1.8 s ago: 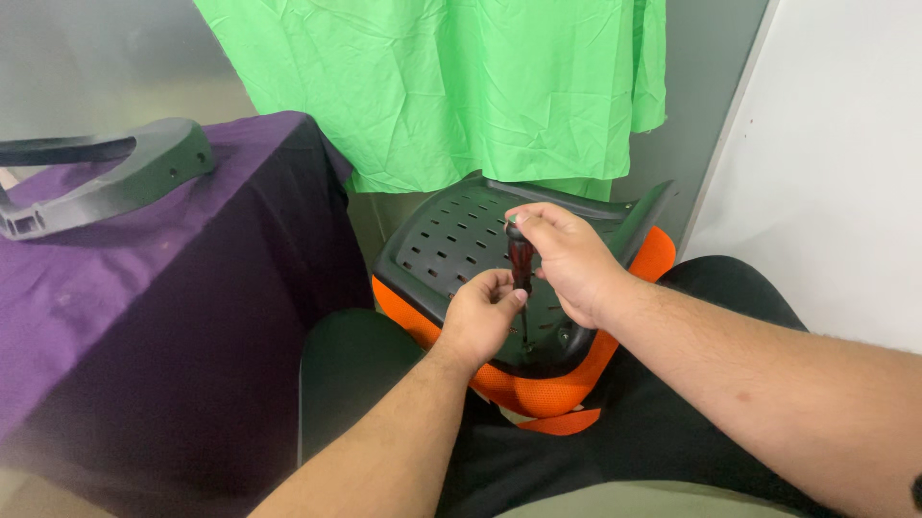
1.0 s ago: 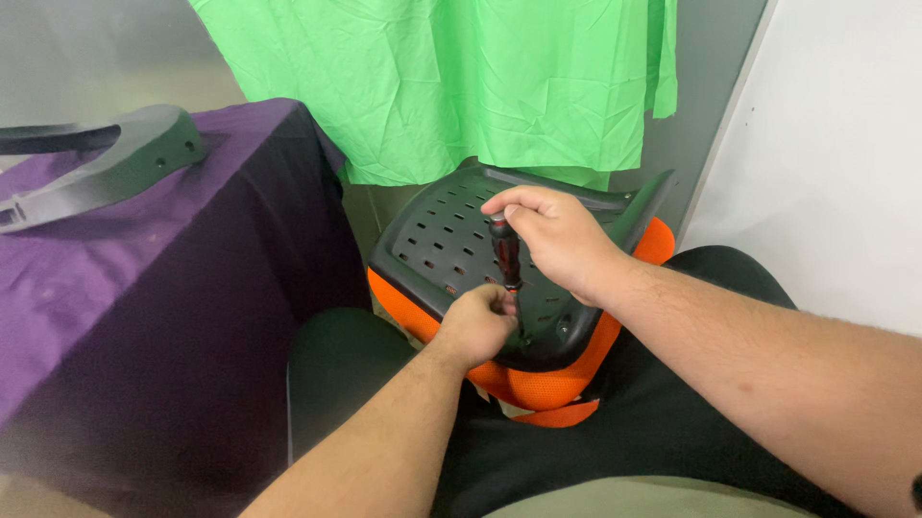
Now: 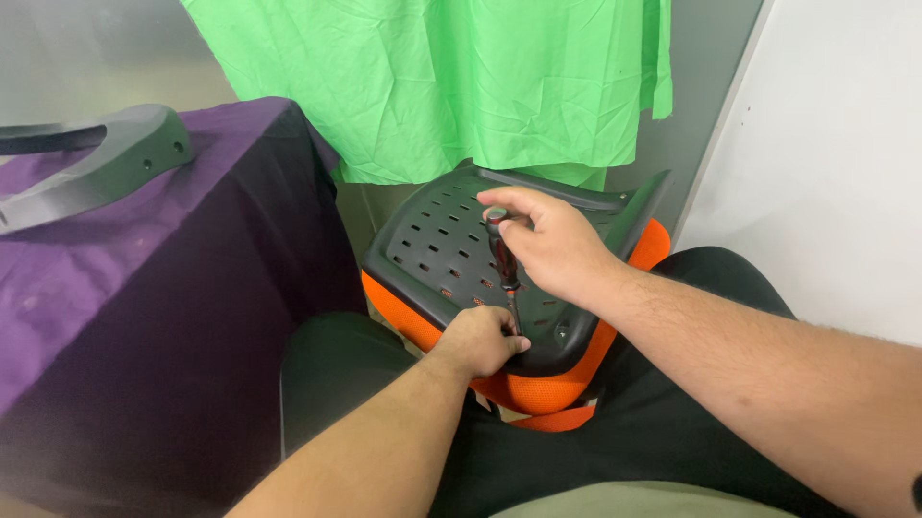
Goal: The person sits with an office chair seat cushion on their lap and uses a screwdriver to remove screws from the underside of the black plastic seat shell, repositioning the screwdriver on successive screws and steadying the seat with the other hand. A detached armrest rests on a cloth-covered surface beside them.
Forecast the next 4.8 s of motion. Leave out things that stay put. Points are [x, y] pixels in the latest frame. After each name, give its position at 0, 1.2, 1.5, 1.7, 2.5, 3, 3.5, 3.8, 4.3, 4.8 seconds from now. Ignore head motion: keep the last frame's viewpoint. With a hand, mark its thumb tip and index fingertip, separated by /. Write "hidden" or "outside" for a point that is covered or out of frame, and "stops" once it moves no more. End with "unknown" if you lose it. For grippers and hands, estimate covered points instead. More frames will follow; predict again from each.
red and black screwdriver: [507, 273] [515, 266] [514, 267] [515, 268] [517, 271] [515, 270] [517, 271] [516, 276] [545, 256] [541, 267]
left hand: [522, 346]/[509, 341] [511, 264]/[523, 255] [511, 266]/[523, 263] [519, 273]/[520, 268] [518, 289]/[516, 279] [524, 284]/[523, 273] [520, 347]/[523, 333] [521, 346]/[515, 335] [507, 333]/[504, 319] [477, 343]/[499, 322]
right hand: [504, 228]/[481, 202] [518, 210]/[489, 201] [511, 208]/[492, 202] [509, 212]/[500, 194] [503, 222]/[488, 202] [509, 214]/[491, 203] [520, 223]/[488, 205] [508, 252]/[486, 210] [540, 245]/[533, 206] [538, 265]/[529, 231]

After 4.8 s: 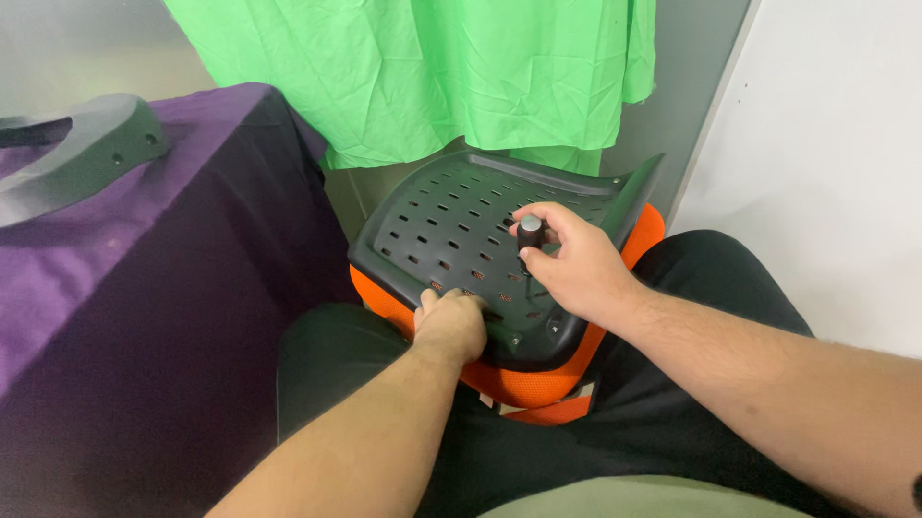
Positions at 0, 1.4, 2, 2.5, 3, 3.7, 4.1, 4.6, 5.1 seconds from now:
red and black screwdriver: [529, 256] [524, 266] [523, 273] [513, 247] [508, 252] [506, 252] [498, 262] stops
small metal screw: hidden hidden hidden [504, 319] [504, 321] [504, 322] [507, 327] [510, 333] [513, 339]
left hand: [468, 335]/[490, 312] [504, 322]/[513, 305] [509, 330]/[512, 320] [511, 329]/[512, 319] [510, 330]/[512, 322] [509, 330]/[511, 317] [515, 327]/[502, 327] stops
right hand: [525, 255]/[516, 220] [522, 264]/[518, 240] [522, 262]/[521, 223] [509, 207]/[506, 166] [498, 212]/[492, 172] [495, 214]/[487, 174] [494, 223]/[472, 184] [479, 197]/[445, 169] [481, 214]/[466, 184]

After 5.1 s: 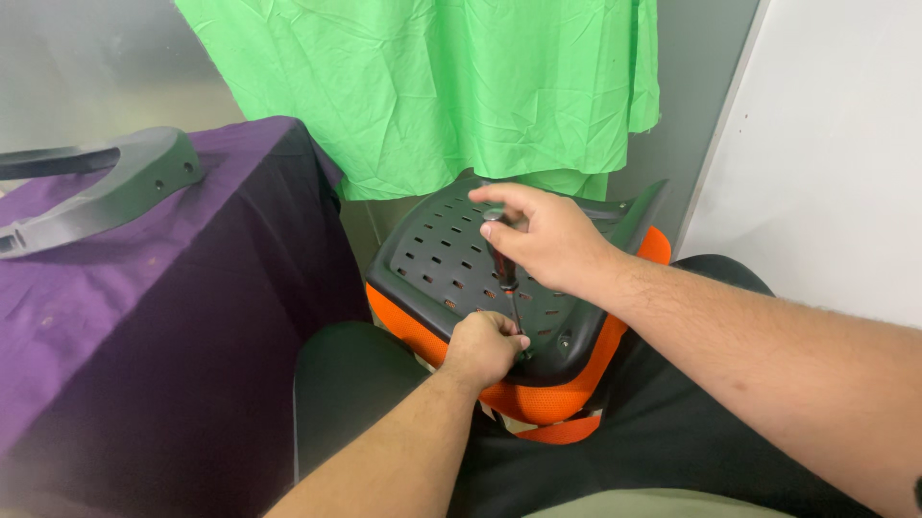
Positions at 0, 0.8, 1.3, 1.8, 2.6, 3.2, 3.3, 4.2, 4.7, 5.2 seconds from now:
left hand: [524, 344]/[514, 344] [533, 353]/[533, 348] [539, 326]/[523, 306] [520, 288]/[527, 281] [521, 287]/[530, 277] [519, 289]/[531, 280] [527, 290]/[525, 281] stops
right hand: [494, 232]/[480, 204] [490, 246]/[474, 225] [496, 219]/[474, 207] [513, 216]/[490, 225] [514, 216]/[499, 220] [519, 209]/[496, 228] [515, 209]/[501, 225] [523, 214]/[499, 228] [513, 216]/[504, 223] [513, 218]/[512, 219]

